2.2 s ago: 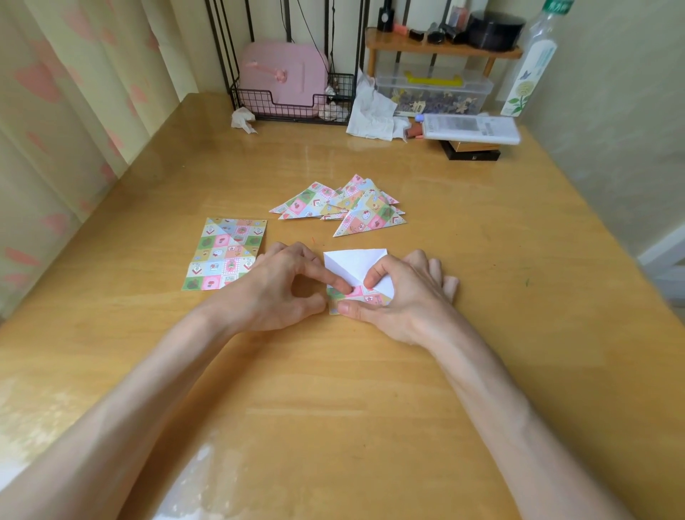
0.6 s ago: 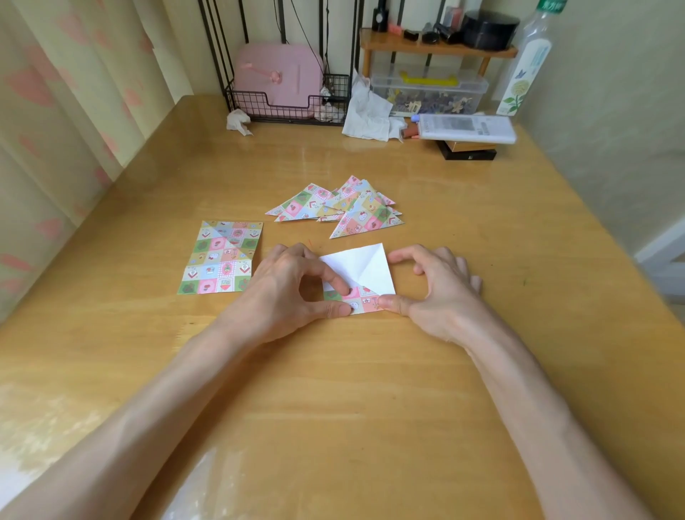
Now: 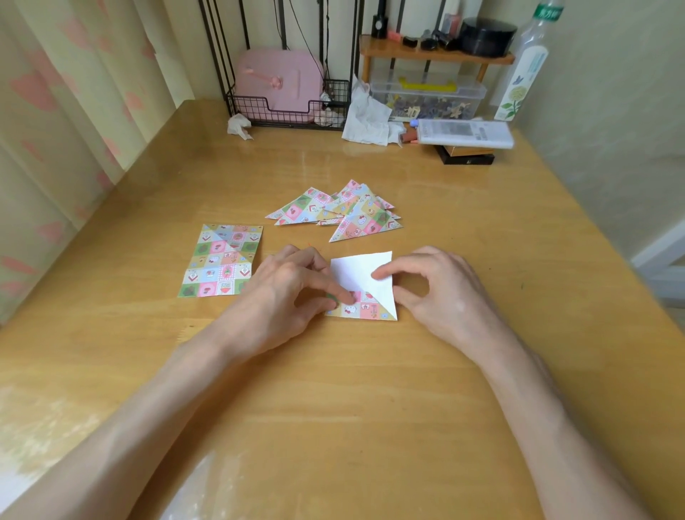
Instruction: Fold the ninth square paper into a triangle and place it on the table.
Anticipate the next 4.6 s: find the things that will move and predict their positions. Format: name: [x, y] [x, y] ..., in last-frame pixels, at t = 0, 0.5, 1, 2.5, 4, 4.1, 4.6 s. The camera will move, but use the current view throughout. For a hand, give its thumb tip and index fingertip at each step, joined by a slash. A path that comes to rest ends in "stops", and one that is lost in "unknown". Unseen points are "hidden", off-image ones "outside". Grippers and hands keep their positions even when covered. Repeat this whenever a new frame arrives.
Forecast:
left hand: [339, 304]/[359, 291] [348, 290]/[350, 289] [351, 310]/[346, 295] [337, 282]/[308, 301] [336, 286]/[335, 283] [335, 291]/[340, 276] [326, 296]/[349, 278]
right hand: [392, 289]/[373, 274] [372, 304]/[367, 286] [366, 296]/[368, 294] [366, 269]/[369, 268] [345, 280]/[367, 279] [341, 284]/[367, 280] [333, 294]/[364, 279]

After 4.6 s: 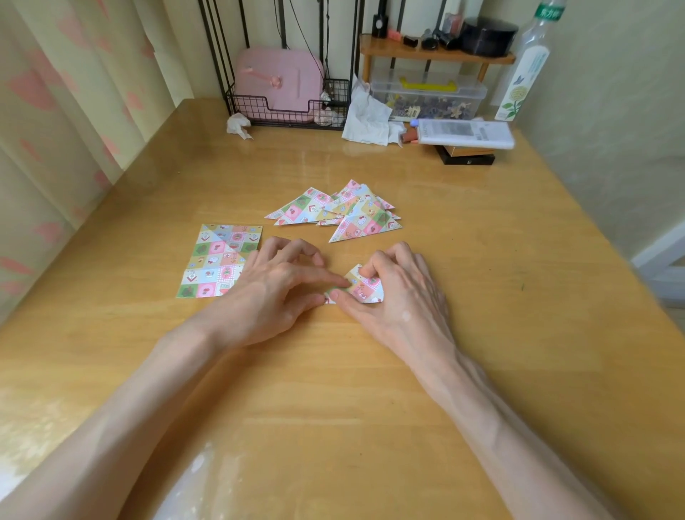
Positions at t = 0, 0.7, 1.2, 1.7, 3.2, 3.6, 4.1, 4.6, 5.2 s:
pastel patchwork origami paper: [359, 287] [357, 286] [357, 284] [359, 286] [361, 288] [362, 287] [361, 287] [361, 286] [351, 261]
left hand: [325, 297]/[349, 279] [266, 293]/[345, 284] [269, 295]/[348, 284] [326, 296]/[349, 289] [352, 290]/[354, 280] [350, 290]/[353, 280] [350, 290]/[353, 279] [353, 288]/[345, 262] [349, 272]/[343, 284]
right hand: [332, 295]/[364, 280] [317, 303]/[362, 258] [320, 302]/[361, 250] [339, 296]/[361, 253] [359, 291]/[384, 233] [368, 290]/[400, 227] [383, 294]/[405, 232] [364, 302]/[369, 281] [357, 278]/[358, 263]

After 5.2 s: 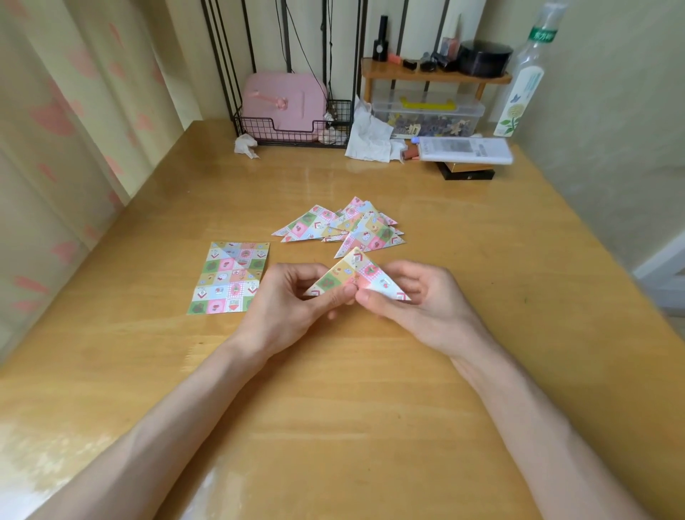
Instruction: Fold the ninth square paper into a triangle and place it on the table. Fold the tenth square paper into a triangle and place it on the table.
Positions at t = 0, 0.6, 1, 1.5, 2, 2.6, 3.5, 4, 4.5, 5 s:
pastel patchwork origami paper: [356, 278] [354, 272] [354, 263] [344, 257] [325, 237] stops
pastel patchwork origami paper: [230, 277] [230, 277] [230, 277] [230, 277] [230, 277] [233, 275] [352, 256] [376, 298] [369, 306] [363, 308]
left hand: [354, 288]/[349, 300] [347, 287]/[340, 298] [335, 276]/[335, 293] [321, 266]/[322, 285] [230, 227]/[245, 221] [217, 252]/[237, 228] [327, 272]/[310, 219] [345, 318]/[344, 316] [337, 309]/[343, 308] [362, 317]/[343, 329]
right hand: [363, 294]/[363, 279] [369, 287]/[374, 301] [379, 278]/[378, 293] [386, 268]/[385, 267] [359, 244]/[362, 240] [245, 272]/[263, 276] [396, 268]/[391, 265] [396, 321]/[386, 312] [402, 321]/[390, 310] [391, 311]/[388, 314]

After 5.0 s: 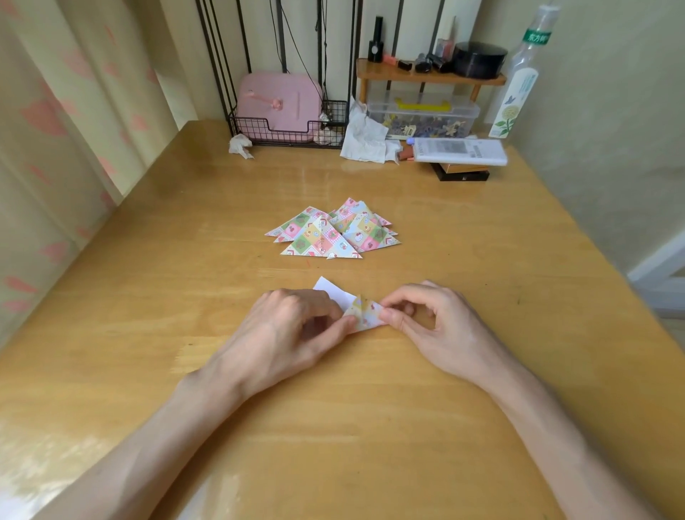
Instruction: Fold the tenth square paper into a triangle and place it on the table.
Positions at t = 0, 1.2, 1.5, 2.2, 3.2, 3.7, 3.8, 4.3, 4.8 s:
left hand: [353, 318]/[335, 330] [348, 311]/[356, 303] [347, 311]/[357, 304] [359, 304]/[343, 314] [360, 310]/[352, 296] stops
right hand: [383, 312]/[380, 315] [372, 307]/[366, 306] [373, 307]/[367, 307] [372, 308]/[368, 308] [386, 307]/[389, 290] [408, 297]/[392, 290] [415, 286]/[396, 286] [385, 310]/[391, 293] [377, 309]/[387, 292]

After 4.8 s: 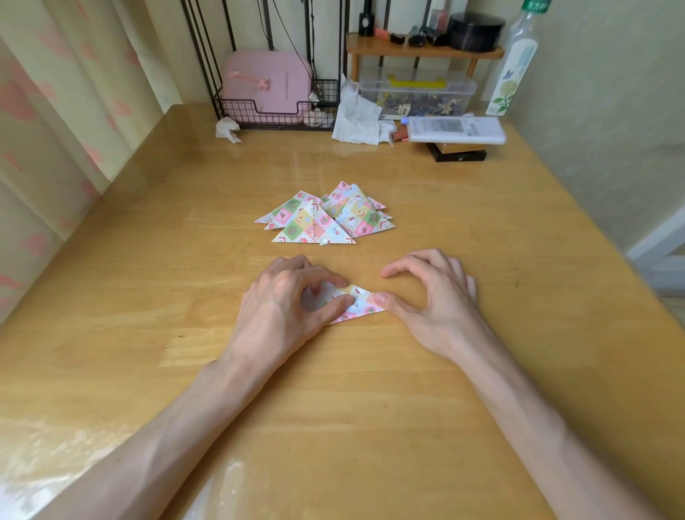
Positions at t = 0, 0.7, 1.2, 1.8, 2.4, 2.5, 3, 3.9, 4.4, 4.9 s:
pastel patchwork origami paper: [348, 301] [340, 299] [340, 301] [336, 302] stops
left hand: [352, 297]/[344, 284] [352, 300]/[322, 283] [346, 315]/[335, 290] [340, 327]/[338, 291] [319, 328]/[324, 296] [311, 328]/[321, 298] [297, 313]/[324, 301] [314, 324]/[325, 301] [329, 331]/[322, 302] [333, 325]/[322, 303]
right hand: [372, 295]/[383, 278] [360, 297]/[355, 283] [349, 307]/[352, 296] [341, 309]/[353, 293] [323, 315]/[357, 294] [323, 316]/[355, 294] [303, 322]/[346, 293] [315, 320]/[353, 296] [327, 313]/[361, 279] [352, 302]/[376, 257]

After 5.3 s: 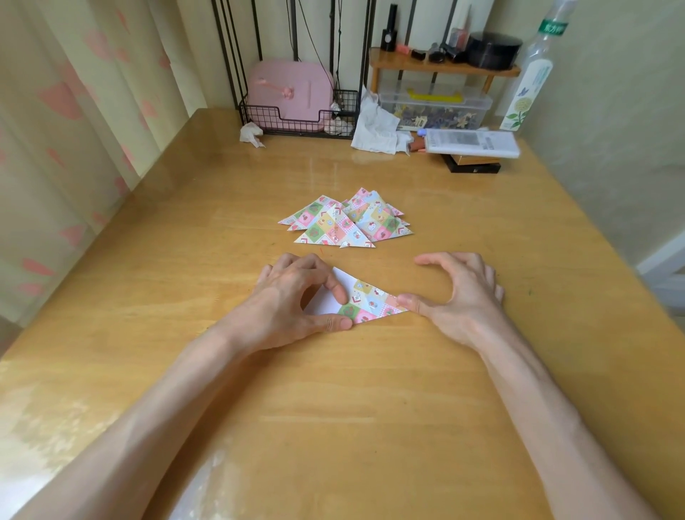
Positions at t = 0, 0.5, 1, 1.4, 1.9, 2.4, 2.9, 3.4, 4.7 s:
left hand: [355, 325]/[343, 303] [334, 282]/[338, 256] [333, 282]/[347, 292] [351, 326]/[359, 314] [366, 313]/[355, 313] [368, 313]/[353, 309] [368, 312]/[350, 309] [367, 314]/[349, 309] [359, 315]/[345, 303]
right hand: [391, 297]/[410, 260] [367, 306]/[378, 285] [356, 307]/[359, 299] [369, 304]/[370, 296] [368, 313]/[369, 297] [371, 323]/[375, 302] [366, 328]/[375, 308] [363, 328]/[374, 308] [358, 321]/[369, 304]

